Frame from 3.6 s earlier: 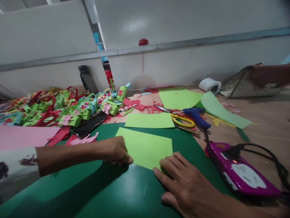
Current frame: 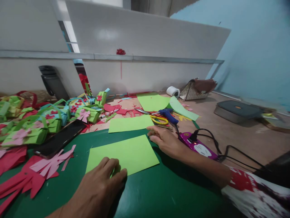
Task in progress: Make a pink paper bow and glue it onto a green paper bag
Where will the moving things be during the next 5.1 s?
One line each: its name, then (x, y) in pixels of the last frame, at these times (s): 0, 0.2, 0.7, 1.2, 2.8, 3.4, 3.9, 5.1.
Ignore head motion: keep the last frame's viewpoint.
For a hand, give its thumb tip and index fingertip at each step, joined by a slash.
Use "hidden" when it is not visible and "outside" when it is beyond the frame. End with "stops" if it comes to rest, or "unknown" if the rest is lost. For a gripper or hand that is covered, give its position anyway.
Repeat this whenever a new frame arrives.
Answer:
light green paper sheet with center fold: (122, 156) (124, 157) (119, 160) (128, 165) (123, 156) stops
left hand: (121, 180)/(127, 175) (121, 173)/(126, 173) (124, 176)/(128, 168) (117, 165)/(120, 149) unknown
right hand: (151, 136)/(145, 130) (144, 143)/(141, 130) (140, 150)/(141, 146) (143, 149)/(145, 148) (137, 133)/(138, 144) (136, 139)/(129, 143) (137, 139)/(131, 141) (137, 144)/(141, 150)

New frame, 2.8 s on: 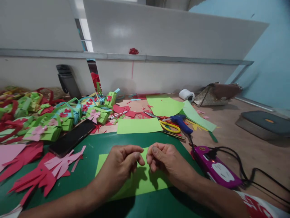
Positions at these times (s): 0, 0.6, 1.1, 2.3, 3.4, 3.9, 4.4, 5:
light green paper sheet with center fold: (136, 172) (136, 172) (136, 172) (136, 172) (135, 169) (132, 169) (123, 163) (121, 165)
right hand: (148, 145)/(148, 156) (147, 153)/(138, 155) (148, 153)/(141, 153) (147, 156)/(151, 163) (165, 148)/(154, 138) (162, 145)/(154, 137) (148, 171)/(151, 176) (143, 182)/(154, 184)

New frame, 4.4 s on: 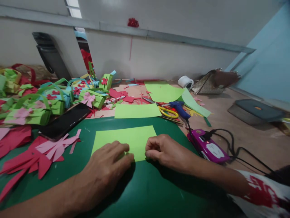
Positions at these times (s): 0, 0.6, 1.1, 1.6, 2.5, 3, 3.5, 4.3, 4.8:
light green paper sheet with center fold: (126, 144) (124, 146) (127, 146) (129, 147) (129, 145) (131, 129) (139, 135) (130, 146) (130, 155)
left hand: (129, 165)/(133, 159) (138, 196)/(137, 172) (109, 189)/(114, 174) (104, 179)/(108, 166) (123, 174)/(126, 168) (107, 138)/(92, 109) (91, 156)/(87, 123) (88, 177)/(106, 170) (101, 167)/(104, 180)
right hand: (148, 152)/(151, 156) (143, 162)/(154, 163) (163, 157)/(174, 160) (164, 135)/(160, 136) (153, 135)/(149, 129) (166, 133)/(158, 137) (174, 137)/(163, 139) (167, 156)/(152, 150) (155, 165)/(157, 171)

